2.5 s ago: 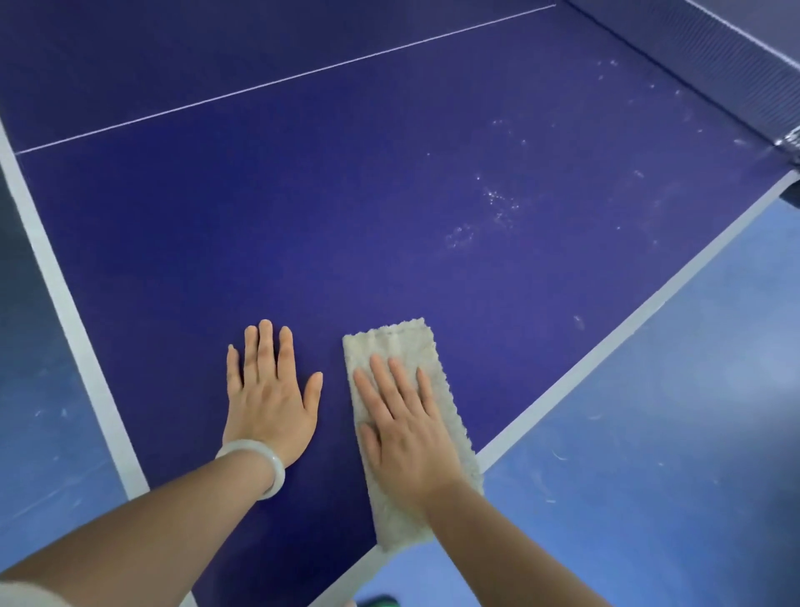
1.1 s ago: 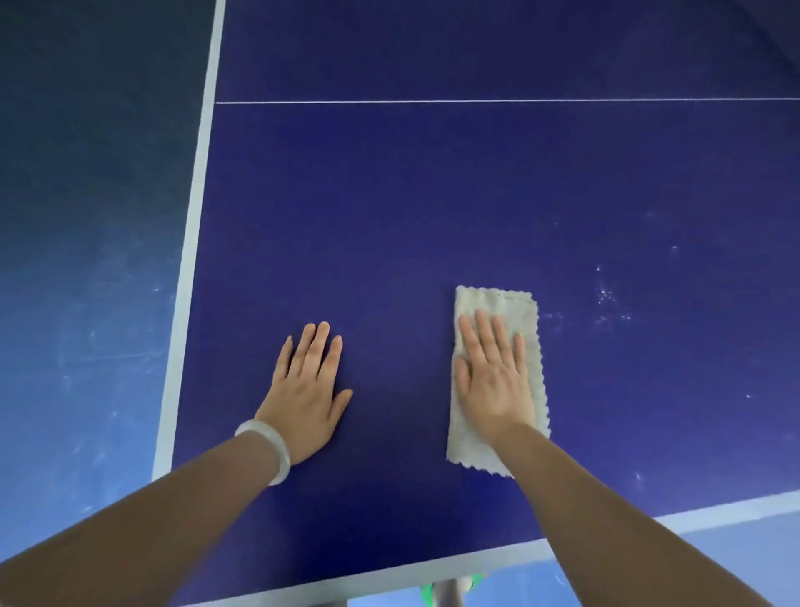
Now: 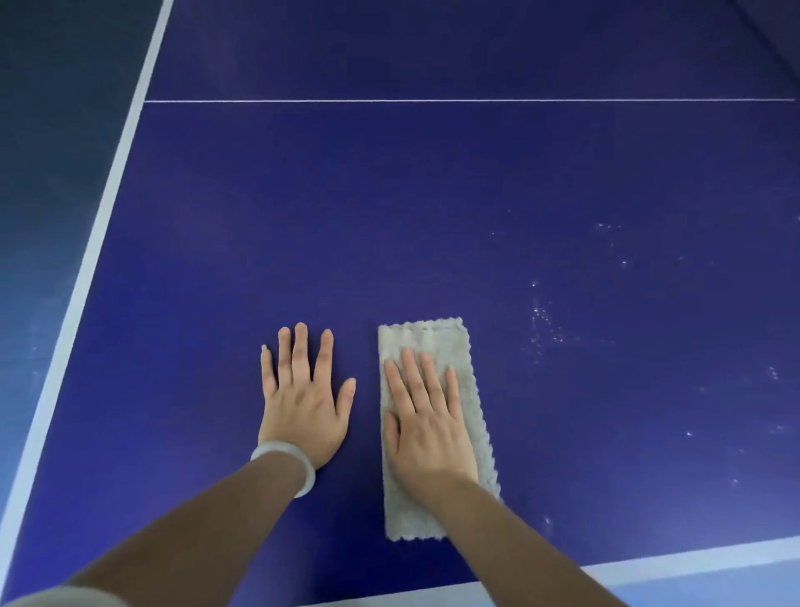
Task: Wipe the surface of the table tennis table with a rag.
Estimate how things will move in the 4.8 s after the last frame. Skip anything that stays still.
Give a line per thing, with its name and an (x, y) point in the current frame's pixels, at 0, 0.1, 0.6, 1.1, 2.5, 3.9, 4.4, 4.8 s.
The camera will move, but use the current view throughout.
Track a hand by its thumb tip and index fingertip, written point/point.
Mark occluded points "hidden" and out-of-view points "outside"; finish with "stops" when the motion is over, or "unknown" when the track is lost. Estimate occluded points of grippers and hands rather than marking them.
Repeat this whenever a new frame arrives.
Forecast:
light grey rag with scalloped edges: (434, 428) (447, 393) (482, 397) (452, 450) (594, 502) (728, 457) (769, 455) (667, 468)
left hand: (347, 378)/(321, 338) (346, 378)/(320, 338) (347, 378)/(320, 337) (347, 378)/(322, 334) (444, 427)/(417, 384) (475, 405)/(427, 367) stops
right hand: (393, 408)/(396, 361) (411, 379)/(407, 334) (448, 376)/(451, 332) (414, 426)/(419, 378) (557, 480)/(557, 427) (696, 428)/(701, 387) (743, 428)/(742, 385) (626, 457)/(607, 411)

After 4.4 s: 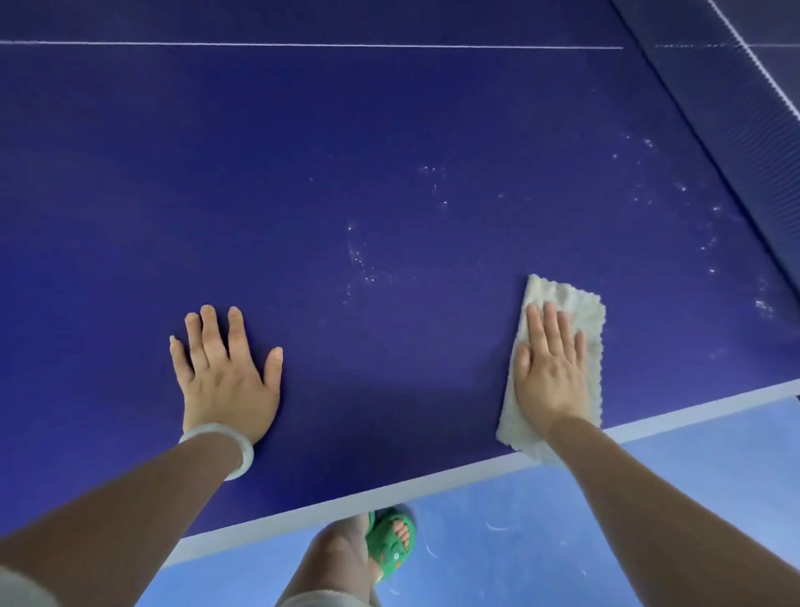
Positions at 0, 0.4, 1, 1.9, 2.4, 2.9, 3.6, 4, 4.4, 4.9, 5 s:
light grey rag with scalloped edges: (555, 368) (460, 390) (468, 367) (365, 300) (426, 298) (490, 312) (603, 306) (601, 345) (590, 342) (628, 340) (629, 341)
left hand: (271, 350)/(226, 316) (272, 350)/(226, 317) (272, 349)/(227, 318) (272, 350)/(229, 320) (271, 349)/(229, 319) (270, 347)/(231, 322) (460, 311)/(403, 291) (459, 311)/(404, 289) (460, 316)/(403, 291) (459, 312)/(402, 290) (458, 313)/(419, 287)
right hand: (532, 346)/(540, 308) (424, 385)/(410, 344) (437, 353)/(432, 312) (331, 284)/(338, 244) (401, 271)/(421, 238) (461, 293)/(466, 254) (575, 289)/(571, 255) (567, 339)/(553, 300) (556, 328)/(556, 288) (601, 314)/(611, 279) (605, 319)/(612, 285)

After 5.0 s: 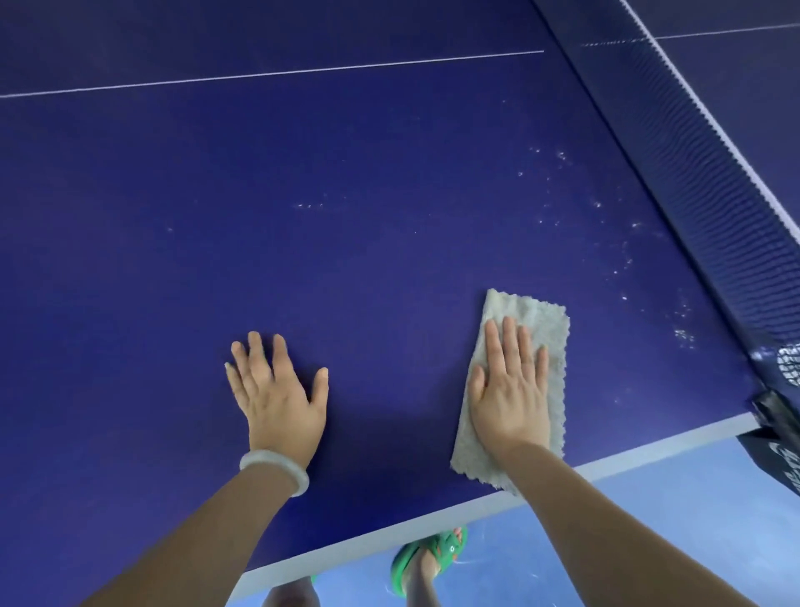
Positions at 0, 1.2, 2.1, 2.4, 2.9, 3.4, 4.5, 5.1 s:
light grey rag with scalloped edges: (514, 390) (709, 388) (716, 375) (707, 374) (701, 406) (690, 405) (620, 389) (625, 343)
left hand: (320, 369)/(280, 343) (466, 338)/(428, 299) (467, 336)/(429, 297) (467, 331)/(428, 298) (464, 335)/(426, 300) (465, 337)/(427, 299) (467, 334)/(427, 302) (466, 336)/(429, 306)
right hand: (487, 367)/(499, 325) (687, 359)/(710, 328) (681, 352)/(694, 317) (670, 353)/(670, 314) (669, 387)/(686, 354) (653, 381)/(673, 348) (605, 348)/(645, 331) (609, 307)/(643, 287)

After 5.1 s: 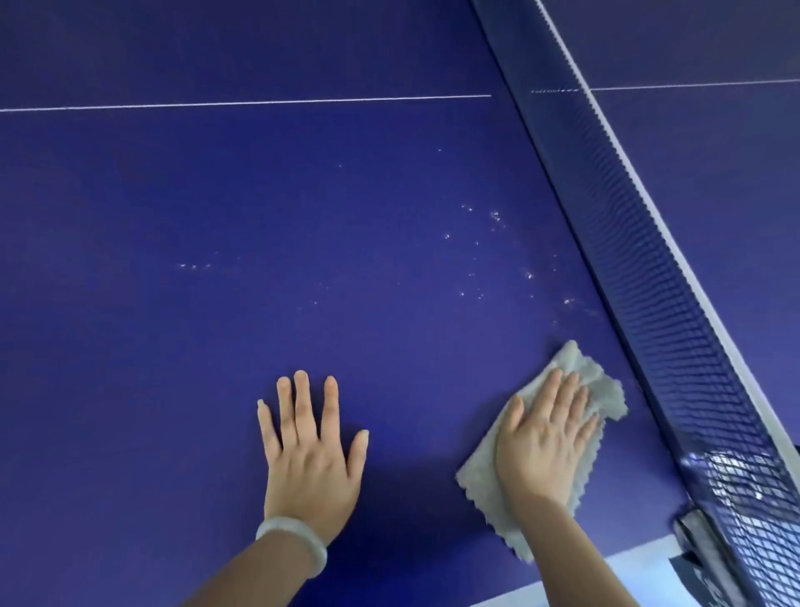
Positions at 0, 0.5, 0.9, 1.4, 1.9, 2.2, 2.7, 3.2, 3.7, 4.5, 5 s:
light grey rag with scalloped edges: (541, 447) (570, 430) (617, 379) (587, 331) (577, 301) (545, 289) (566, 327) (528, 201) (509, 146) (478, 226) (508, 281)
left hand: (357, 435)/(323, 392) (432, 334)/(404, 297) (432, 331)/(401, 297) (430, 329)/(400, 297) (429, 330)/(400, 298) (427, 330)/(400, 296) (421, 301)/(393, 281) (408, 258)/(378, 243) stops
right hand: (526, 404)/(567, 379) (544, 396)/(573, 360) (587, 351)/(610, 310) (560, 307)/(577, 269) (552, 277)/(563, 241) (515, 272)/(514, 235) (543, 295)/(562, 265) (507, 174)/(524, 147) (487, 123)/(491, 101) (452, 223)/(427, 200) (477, 268)/(464, 235)

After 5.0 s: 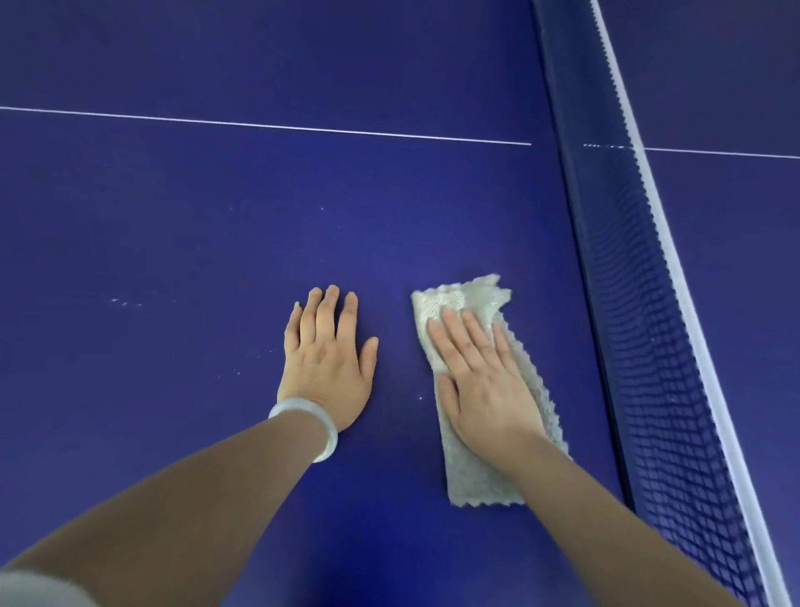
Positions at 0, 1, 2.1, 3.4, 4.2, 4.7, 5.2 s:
light grey rag with scalloped edges: (485, 392) (513, 527) (425, 536) (436, 369) (334, 487) (292, 535) (293, 482)
left hand: (368, 336)/(344, 301) (367, 338)/(344, 298) (183, 427)/(163, 384) (181, 425)/(158, 382) (183, 426)/(161, 383) (179, 428)/(165, 384) (55, 352)/(30, 317)
right hand: (448, 367)/(444, 319) (489, 479)/(526, 431) (407, 484)/(451, 437) (402, 334)/(429, 294) (301, 449)/(338, 392) (270, 480)/(328, 436) (274, 427)/(329, 386)

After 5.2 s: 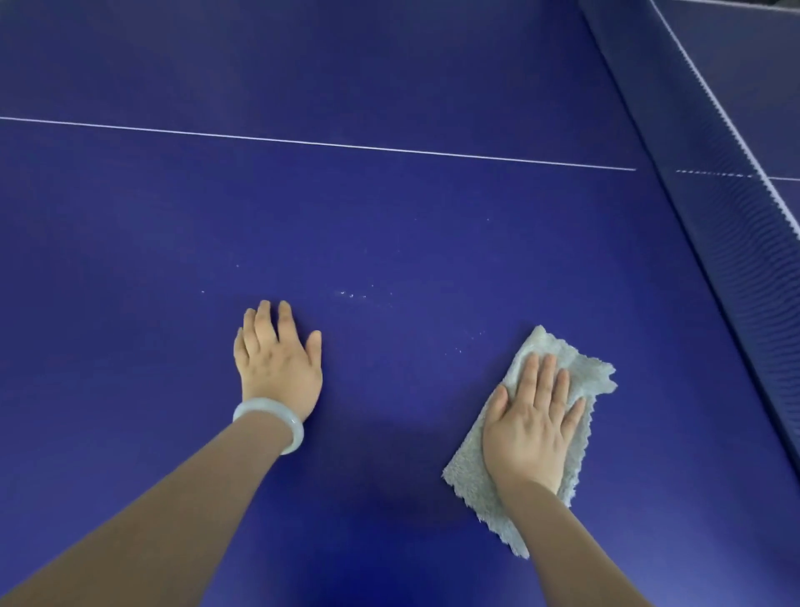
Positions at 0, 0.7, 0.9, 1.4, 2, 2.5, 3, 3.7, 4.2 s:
light grey rag with scalloped edges: (530, 437) (527, 291) (496, 235) (522, 218) (501, 230) (532, 303) (548, 430) (463, 414) (352, 314)
left hand: (310, 335)/(278, 306) (311, 325)/(275, 302) (308, 326)/(274, 304) (308, 327)/(273, 307) (310, 324)/(273, 304) (309, 326)/(273, 299) (310, 329)/(274, 303) (195, 357)/(150, 327) (178, 347)/(136, 327)
right hand: (510, 392)/(541, 359) (509, 258)/(525, 234) (477, 206)/(490, 187) (503, 191)/(510, 170) (473, 206)/(475, 183) (503, 275)/(510, 245) (521, 395)/(537, 356) (439, 376)/(462, 337) (324, 286)/(339, 248)

